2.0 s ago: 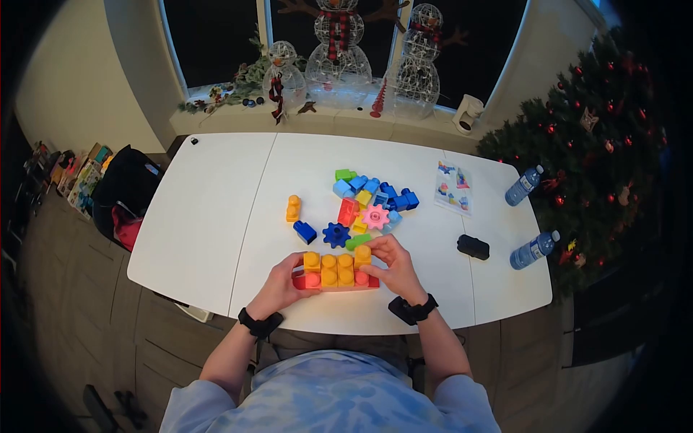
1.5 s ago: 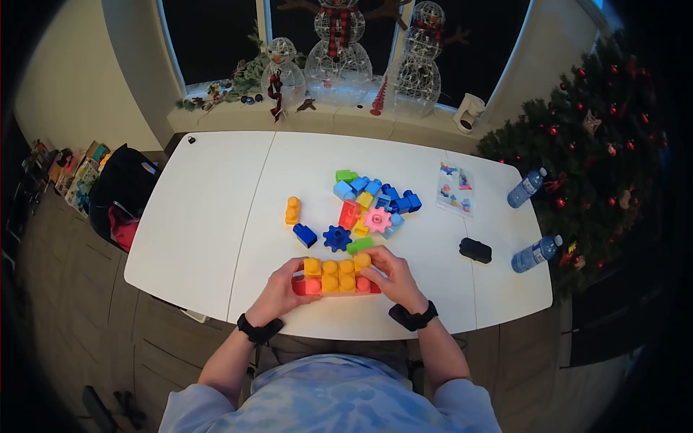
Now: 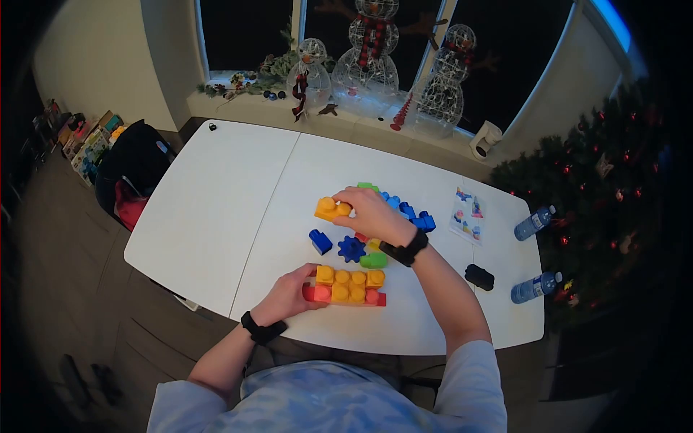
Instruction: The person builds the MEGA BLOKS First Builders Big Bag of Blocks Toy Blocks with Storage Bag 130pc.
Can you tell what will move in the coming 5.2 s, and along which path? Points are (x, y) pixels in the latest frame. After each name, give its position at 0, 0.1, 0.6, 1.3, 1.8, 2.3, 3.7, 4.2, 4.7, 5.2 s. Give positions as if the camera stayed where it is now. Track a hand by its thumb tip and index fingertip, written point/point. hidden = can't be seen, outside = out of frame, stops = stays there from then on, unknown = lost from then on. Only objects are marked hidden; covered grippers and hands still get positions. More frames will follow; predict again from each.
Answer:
block structure with red base: (344, 292) (345, 293) (341, 295) (311, 294) (316, 271) (331, 252) (333, 252) (329, 255) (336, 252) (334, 251)
small orange block: (376, 278) (376, 279) (360, 281) (338, 283) (339, 250) (353, 229) hidden hidden (360, 227) (361, 227)
long orange block: (332, 210) (346, 236) (340, 275) (304, 274) (305, 251) (322, 231) (319, 230) (326, 229) (334, 229) (333, 228)
yellow block: (384, 215) (384, 215) (384, 215) (384, 215) (397, 211) (401, 215) (322, 214) (313, 222) stops
yellow block: (374, 245) (374, 245) (374, 245) (374, 245) (396, 248) (421, 252) (424, 257) stops
green block: (375, 261) (375, 261) hidden hidden (398, 280) (412, 283) hidden (414, 285) stops
dark blue block: (321, 241) (321, 241) (321, 241) (325, 232) (381, 238) (393, 242) (393, 242) (393, 242) (393, 242) (375, 202)
wide light blue block: (401, 220) (401, 220) (401, 220) (401, 220) (416, 221) (422, 225) stops
wide light blue block: (410, 241) (410, 241) (410, 241) (410, 241) (434, 232) (442, 229) stops
red block: (361, 237) (361, 237) (361, 237) (361, 237) (403, 227) (412, 239) stops
pink gear block: (394, 236) (394, 236) (394, 236) (394, 236) (422, 241) (437, 245) stops
dark blue gear block: (351, 249) (351, 249) (351, 249) (371, 257) (382, 261) (403, 264) hidden (403, 264) stops
left hand: (326, 301)/(321, 268) (326, 301)/(321, 267) (326, 302)/(322, 269) (290, 296)/(293, 265) (299, 281)/(290, 251) (314, 262)/(304, 232) (323, 256)/(314, 226) (324, 256)/(315, 228) (321, 245)/(311, 209) (320, 233)/(316, 216)
right hand: (337, 216)/(336, 203) (350, 246)/(350, 225) (353, 281)/(352, 270) (327, 260)/(314, 238) (378, 251)/(372, 235) (412, 288)/(416, 272) (319, 225)/(319, 202) (312, 230)/(310, 208) (389, 210)/(397, 197) (374, 206)/(379, 184)

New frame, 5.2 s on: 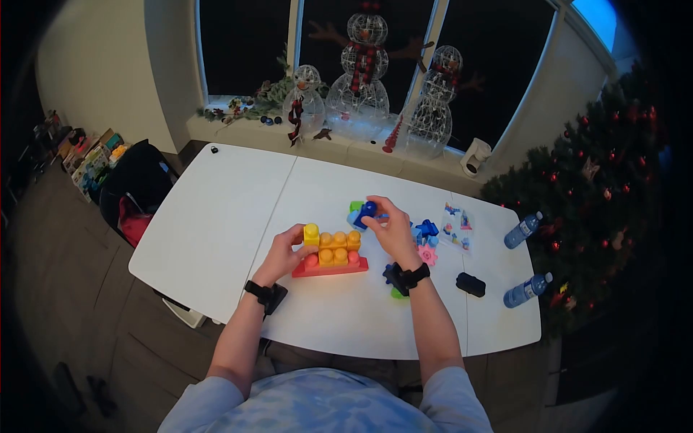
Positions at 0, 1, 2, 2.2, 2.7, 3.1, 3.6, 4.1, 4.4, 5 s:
yellow block: (415, 267) (415, 267) (415, 267) (415, 267) (415, 267) (415, 267) (415, 267) (415, 267) (415, 263) (358, 233)
dark blue block: (366, 214) (329, 234) stops
dark blue block: (402, 223) (402, 223) (397, 221) (380, 209) (341, 232) stops
pink gear block: (427, 255) (427, 255) (427, 255) (427, 255) (427, 255) (427, 255) (423, 254) (394, 255) stops
right hand: (365, 219)/(370, 200) (330, 239)/(329, 217) (405, 221)/(404, 216) (378, 217)/(383, 198) (342, 241)/(344, 223) (342, 245)/(344, 221) (418, 259)/(429, 246) (406, 255)/(417, 243) (413, 266)/(421, 251) (358, 239)/(354, 219)

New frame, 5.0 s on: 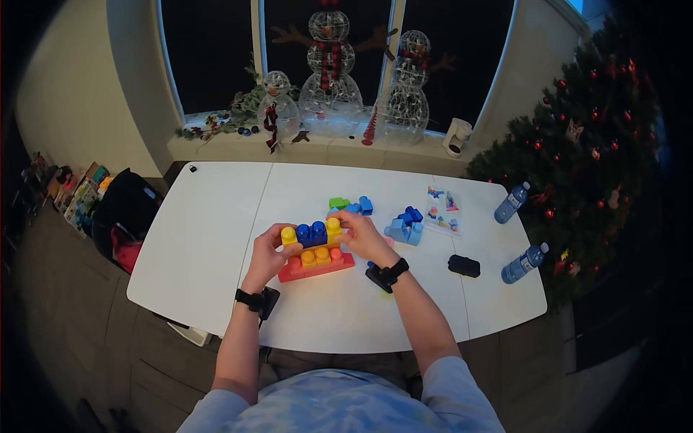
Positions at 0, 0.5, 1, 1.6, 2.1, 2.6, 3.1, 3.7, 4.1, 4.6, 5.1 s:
green block: (339, 202) (339, 202) (337, 206) (292, 215) (285, 230) stops
dark blue block: (406, 219) (406, 219) (406, 219) (406, 219) (406, 219) (406, 217) (405, 216) (388, 220) (371, 191) (302, 225) (302, 224)
dark blue block: (415, 214) (415, 214) (415, 214) (415, 214) (415, 214) (415, 214) (415, 214) (415, 214) (415, 214) (415, 214) (384, 215)
right hand: (337, 236)/(330, 217) (337, 238)/(330, 218) (340, 207)/(329, 201) (298, 220)/(285, 197) (291, 230)/(274, 211) (364, 170)/(368, 150) (412, 216)/(401, 211) (389, 222)/(389, 210) (367, 200)/(373, 184) (304, 233)/(306, 216) (348, 197)/(358, 177)

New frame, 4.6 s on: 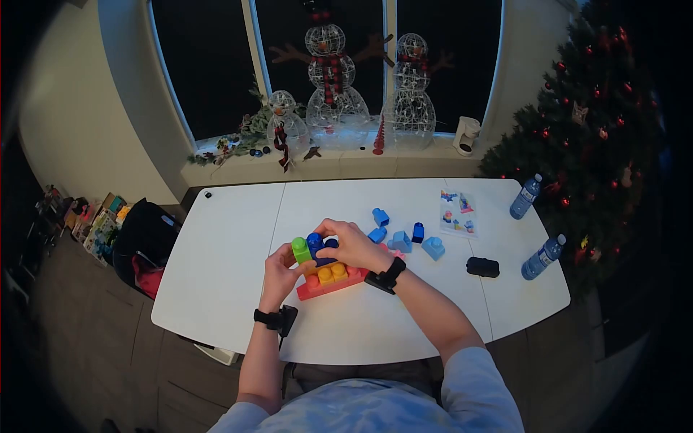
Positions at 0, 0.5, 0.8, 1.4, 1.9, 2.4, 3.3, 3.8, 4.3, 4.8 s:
green block: (410, 293) (410, 293) (410, 293) (410, 293) (410, 293) (410, 293) (346, 229) (346, 235) stops
dark blue block: (418, 233) (390, 233) (371, 233) (329, 232) (330, 237) stops
medium blue block: (380, 216) (380, 216) (380, 216) (380, 216) (380, 216) (380, 216) hidden hidden (357, 233) (359, 242)
right hand: (318, 251)/(318, 234) (359, 211)/(367, 191) (418, 226)/(418, 220) (334, 240)/(325, 219) (336, 248)/(329, 229) (386, 260)/(385, 242) (345, 238)/(343, 218) (347, 236)/(346, 219) (357, 249)/(354, 235) (378, 233)/(377, 221)

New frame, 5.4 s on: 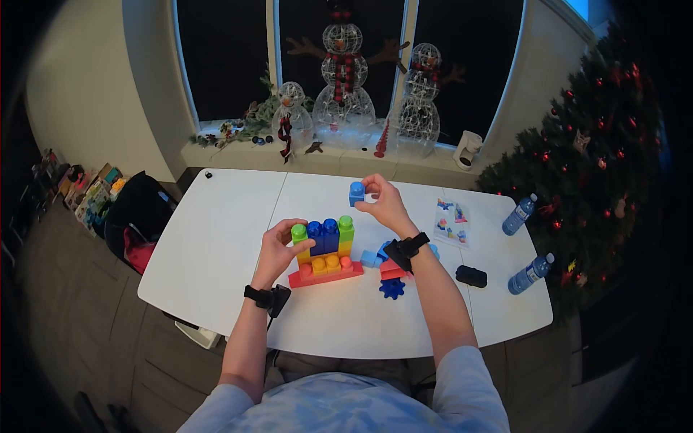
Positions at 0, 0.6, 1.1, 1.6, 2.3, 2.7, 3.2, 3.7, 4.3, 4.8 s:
medium blue block: (356, 194) (314, 222) stops
medium blue block: (384, 250) (384, 250) (384, 250) (378, 253) (337, 209) (342, 215) (349, 225) (351, 222) (339, 222) (334, 221)
wide light blue block: (406, 242) (406, 242) (406, 242) (406, 242) (406, 242) (406, 242) (406, 242) (408, 245) (388, 238) (388, 252)
left hand: (313, 240)/(306, 221) (313, 241)/(305, 221) (316, 239)/(306, 215) (316, 236)/(308, 216) (315, 237)/(308, 218) (317, 236)/(309, 218) (318, 237)/(309, 211) (328, 232)/(316, 205) (327, 231)/(319, 212) (328, 231)/(318, 212)
right hand: (356, 205)/(361, 188) (319, 232)/(317, 211) (364, 212)/(364, 194) (374, 246)/(381, 239) (334, 220)/(328, 197) (333, 226)/(327, 203) (382, 199)/(390, 177) (408, 248)/(401, 230) (391, 243)/(392, 227) (427, 255)/(431, 238)

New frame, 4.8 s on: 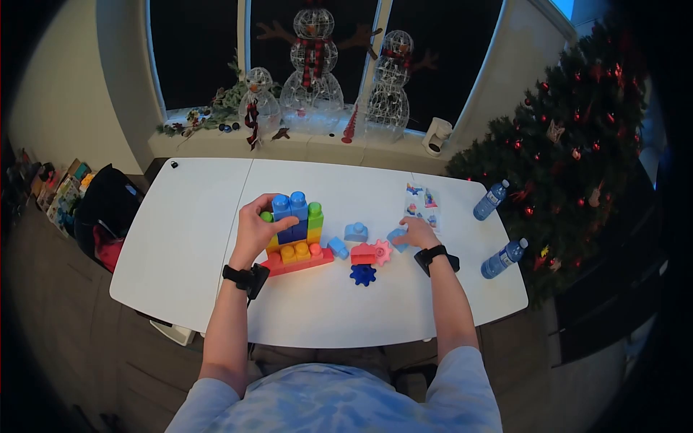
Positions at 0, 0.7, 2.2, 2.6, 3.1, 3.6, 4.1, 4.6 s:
block structure with red base: (297, 258) (296, 258) (296, 259) (295, 258) (295, 257) (294, 256) (292, 245) (298, 214)
yellow block: (273, 245) (272, 244) (272, 245) (273, 246) (272, 245) (272, 246) (270, 232) (277, 199)
yellow block: (314, 234) (314, 234) (315, 234) (315, 234) (315, 233) (315, 234) (311, 221) (315, 191)
green block: (266, 218) (268, 218) (268, 218) (267, 222) (268, 221) (268, 222) (266, 208) (275, 178)
green block: (315, 214) (315, 222) (316, 215) (316, 215) (316, 214) (317, 214) (312, 201) (315, 172)
dark blue block: (286, 234) (286, 234) (286, 236) (286, 232) (286, 232) (286, 231) (283, 216) (289, 185)
dark blue block: (300, 232) (300, 232) (300, 233) (301, 230) (301, 230) (300, 230) (297, 214) (302, 184)
medium blue block: (281, 207) (284, 215) (284, 216) (285, 215) (284, 216) (284, 217) (281, 199) (287, 169)
medium blue block: (299, 206) (299, 214) (300, 215) (301, 213) (300, 214) (300, 215) (296, 198) (303, 168)
narrow light blue block: (339, 248) (339, 248) (342, 245) (341, 245) (322, 165) (285, 176) (285, 159) (294, 132)
wide light blue block: (398, 238) (278, 195) (288, 200) (288, 199) (287, 199) (284, 200) (284, 184) (298, 154)
left hand: (295, 218)/(285, 199) (295, 220)/(284, 203) (296, 222)/(283, 203) (285, 233)/(274, 211) (285, 233)/(272, 218) (285, 234)/(273, 218) (280, 224)/(272, 207) (289, 192)/(283, 176)
right hand: (397, 240)/(401, 223) (289, 197)/(282, 172) (357, 241)/(346, 234) (344, 238)/(342, 226) (319, 172)/(319, 149) (291, 187)/(280, 159) (328, 166)/(332, 130) (379, 233)/(379, 216)

